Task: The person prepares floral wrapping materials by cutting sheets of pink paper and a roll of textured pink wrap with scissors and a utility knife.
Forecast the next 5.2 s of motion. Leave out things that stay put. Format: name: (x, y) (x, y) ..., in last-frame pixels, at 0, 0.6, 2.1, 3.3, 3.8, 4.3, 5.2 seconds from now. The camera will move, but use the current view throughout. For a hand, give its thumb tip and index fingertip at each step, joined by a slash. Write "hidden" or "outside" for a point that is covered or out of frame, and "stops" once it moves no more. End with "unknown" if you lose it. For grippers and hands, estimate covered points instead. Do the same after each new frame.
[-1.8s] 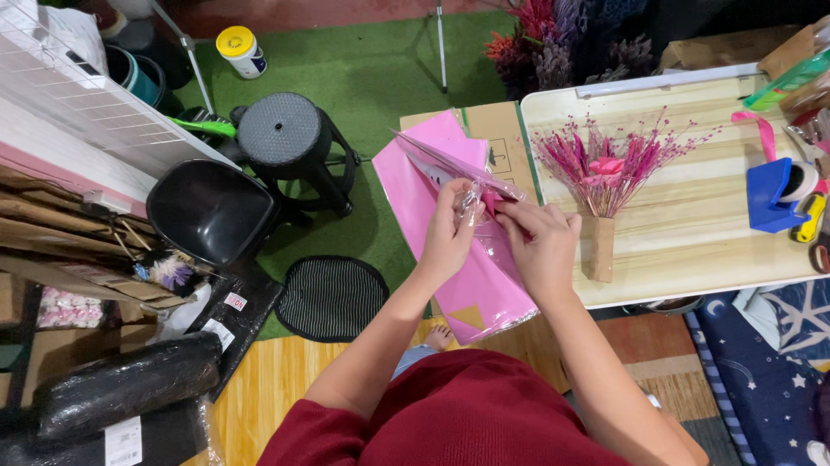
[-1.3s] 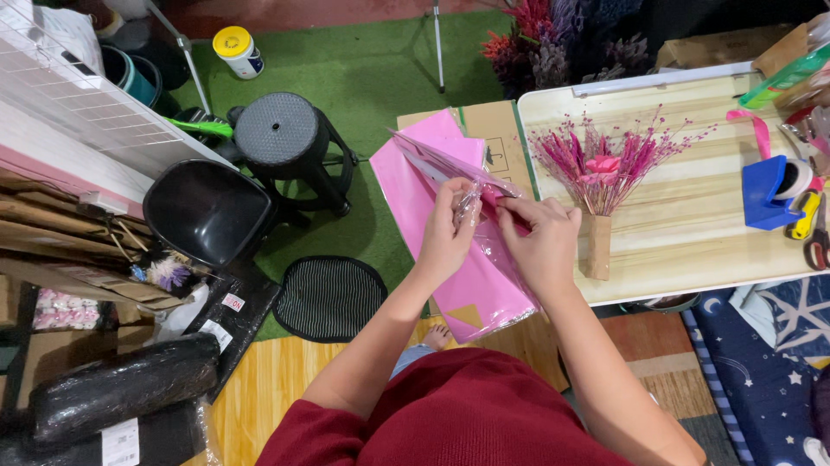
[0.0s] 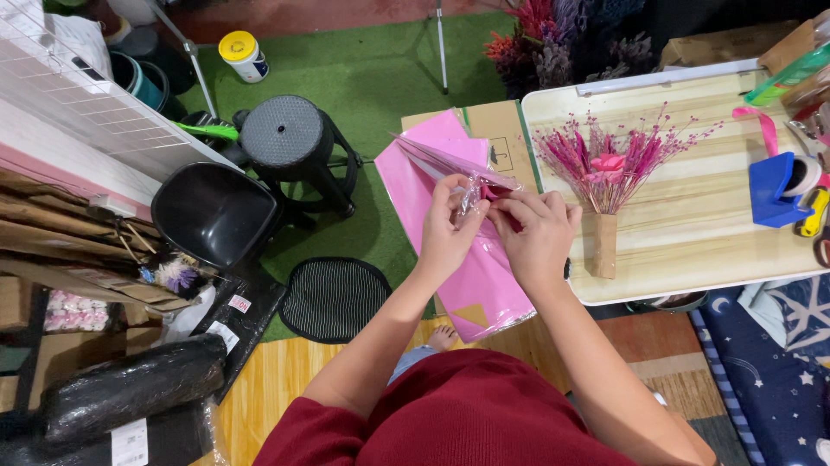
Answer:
plastic-wrapped pack of pink paper: (475, 185) (475, 180) (480, 190) (477, 186) (481, 184) (480, 184) (485, 210)
left hand: (488, 212)/(472, 192) (486, 211)/(471, 192) (488, 225)/(483, 202) (488, 217)/(480, 192) (485, 217)/(477, 192) (484, 217)/(477, 192) (482, 184)/(496, 143)
right hand: (493, 215)/(498, 214) (491, 213)/(498, 213) (496, 228)/(497, 222) (508, 217)/(505, 218) (498, 214)/(500, 208) (501, 213)/(500, 208) (497, 189)/(500, 189)

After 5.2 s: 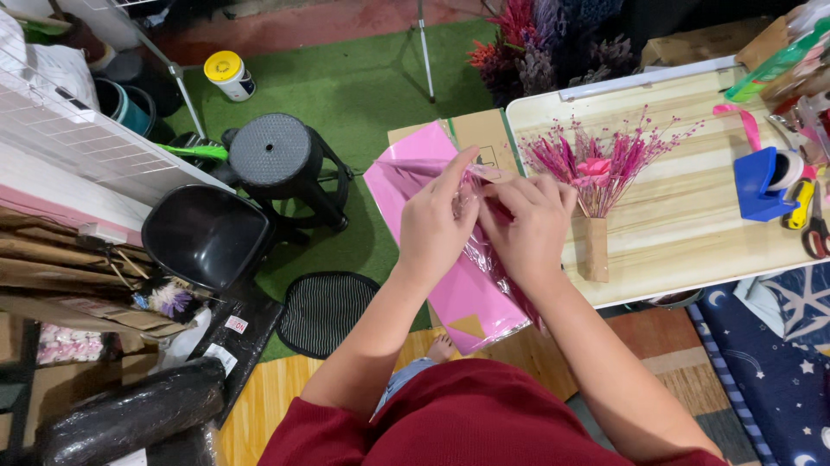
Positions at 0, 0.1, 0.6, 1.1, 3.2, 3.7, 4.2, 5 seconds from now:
plastic-wrapped pack of pink paper: (472, 227) (474, 230) (479, 248) (490, 278) (547, 261) (483, 253) (471, 253) (596, 156)
folded pink paper sheet: hidden hidden hidden (510, 238) hidden hidden (478, 83) (471, 261)
left hand: (468, 200)/(479, 160) (469, 198)/(482, 164) (463, 188)/(477, 171) (484, 205)/(497, 204) (416, 373)/(419, 364) (444, 381)/(441, 362) (427, 391)/(432, 376) (466, 300)/(442, 288)
right hand: (483, 205)/(487, 205) (484, 207)/(489, 209) (485, 227)/(494, 235) (514, 250)/(518, 259) unknown

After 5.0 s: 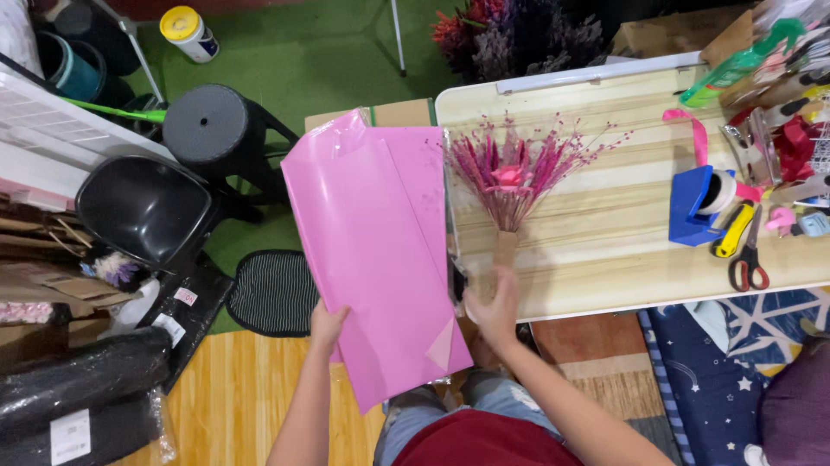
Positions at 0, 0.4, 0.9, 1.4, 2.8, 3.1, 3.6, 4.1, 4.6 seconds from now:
folded pink paper sheet: (370, 265) (376, 266) (417, 241) (409, 226) (409, 226) (409, 226) (404, 205) stops
pink dried flower bouquet: (508, 192) (513, 190) (560, 189) stops
yellow and black utility knife: (735, 229) (735, 229) (735, 229) (735, 229) (357, 376) (366, 415) (400, 370) (380, 362) (399, 369)
left hand: (358, 307)/(338, 291) (343, 302)/(331, 297) (376, 270)/(367, 262) (383, 267)/(352, 251) (380, 396)/(358, 395) (363, 446)/(358, 436) (414, 424)/(383, 404) (373, 402)/(390, 409) (392, 412)/(390, 414)
right hand: (464, 297)/(493, 271) (496, 254)/(533, 234) (550, 248)/(584, 230) (720, 264)/(742, 261) (416, 368)/(392, 356) (397, 368)/(369, 357) (394, 328)/(373, 324) (398, 338)/(378, 323) (394, 330)/(374, 325)

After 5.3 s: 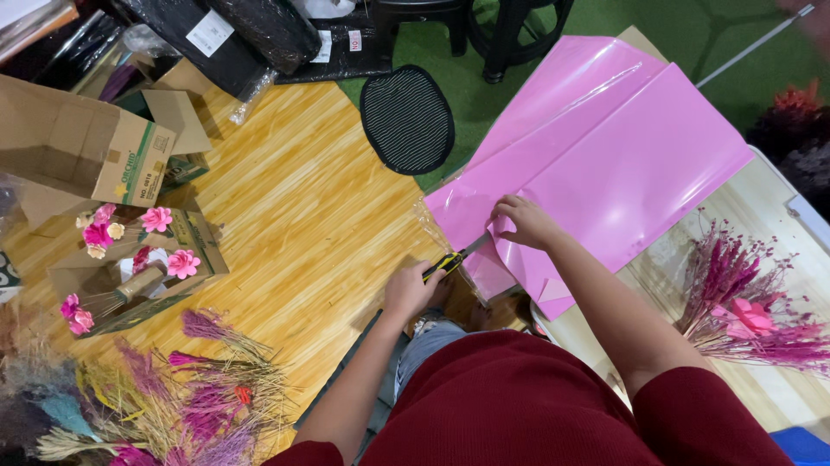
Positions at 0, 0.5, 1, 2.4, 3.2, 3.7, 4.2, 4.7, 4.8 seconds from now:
yellow and black utility knife: (446, 263) (450, 250) (454, 248) (445, 235) (485, 206) (512, 184) (535, 167) (581, 133) (594, 122)
left hand: (449, 280)/(438, 282) (453, 264)/(443, 266) (458, 251)/(451, 253) (445, 236)/(439, 235) (495, 202)/(483, 204) (531, 176)/(517, 179) (561, 154)/(543, 162) (614, 120)/(593, 127) (630, 109)/(609, 115)
right hand: (499, 243)/(491, 225) (505, 246)/(535, 193) (511, 252)/(566, 212) (509, 258)/(558, 209) stops

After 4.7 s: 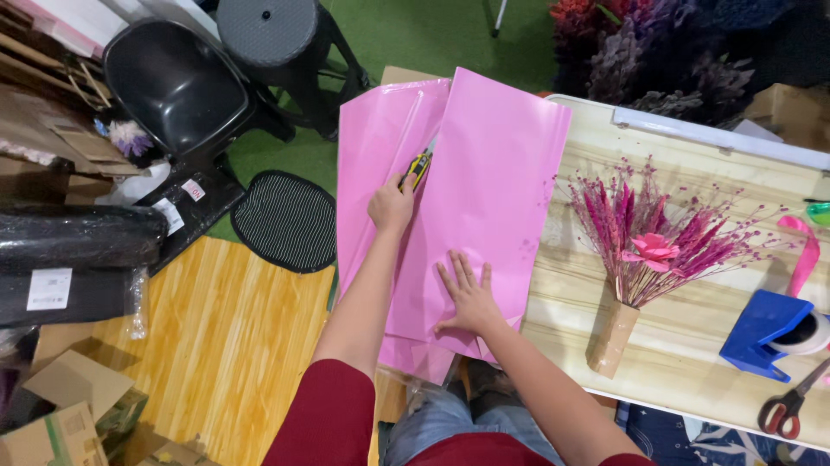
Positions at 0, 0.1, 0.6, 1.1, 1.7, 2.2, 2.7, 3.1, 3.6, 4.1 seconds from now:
yellow and black utility knife: (416, 170) (421, 153) (406, 27) (454, 251) (430, 292) (471, 315) hidden hidden hidden hidden
left hand: (418, 176)/(410, 185) (423, 160)/(415, 169) (407, 25)/(398, 46) (463, 266)/(447, 270) (431, 274)/(436, 281) (481, 320)/(469, 296) (584, 322)/(586, 299) outside outside outside
right hand: (433, 341)/(438, 271) (435, 340)/(438, 270) (436, 339)/(438, 269) (467, 345)/(487, 302) (566, 406)/(576, 383) (663, 433)/(661, 412) outside outside outside outside

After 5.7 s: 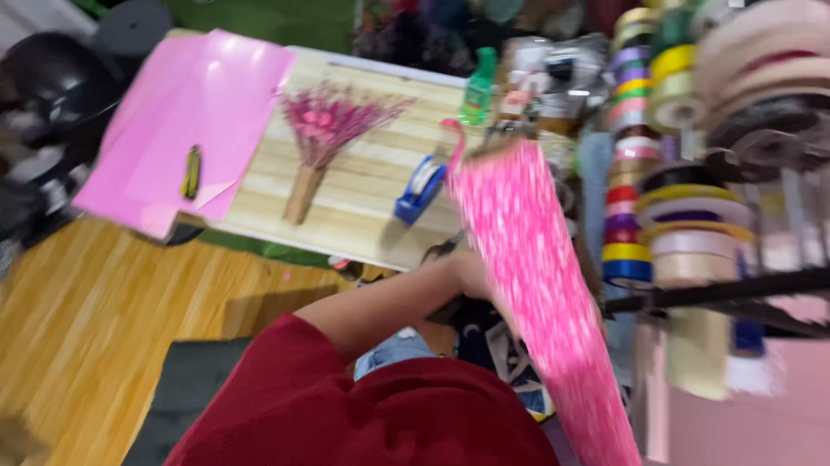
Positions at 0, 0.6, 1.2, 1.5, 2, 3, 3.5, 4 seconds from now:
black and red scissors: (459, 249) (459, 249) (448, 247) (419, 270) (208, 147) outside outside outside
roll of textured pink wrap: (545, 298) (491, 142) (510, 170) (445, 113) (289, 88) (92, 52) (73, 31) (119, 70)
left hand: (633, 383)/(662, 388) (434, 230)/(434, 240) (443, 253)/(440, 255) (405, 275)/(405, 281) (220, 164)/(215, 169) (31, 38)/(16, 47) (4, 8)/outside (28, 39)/(13, 44)
right hand: (594, 464)/(621, 430) (451, 270)/(482, 249) (453, 296)/(496, 273) (422, 247)/(456, 211) (291, 181)/(317, 162) (209, 176)/(215, 130) (196, 163)/(204, 117) (211, 171)/(223, 137)

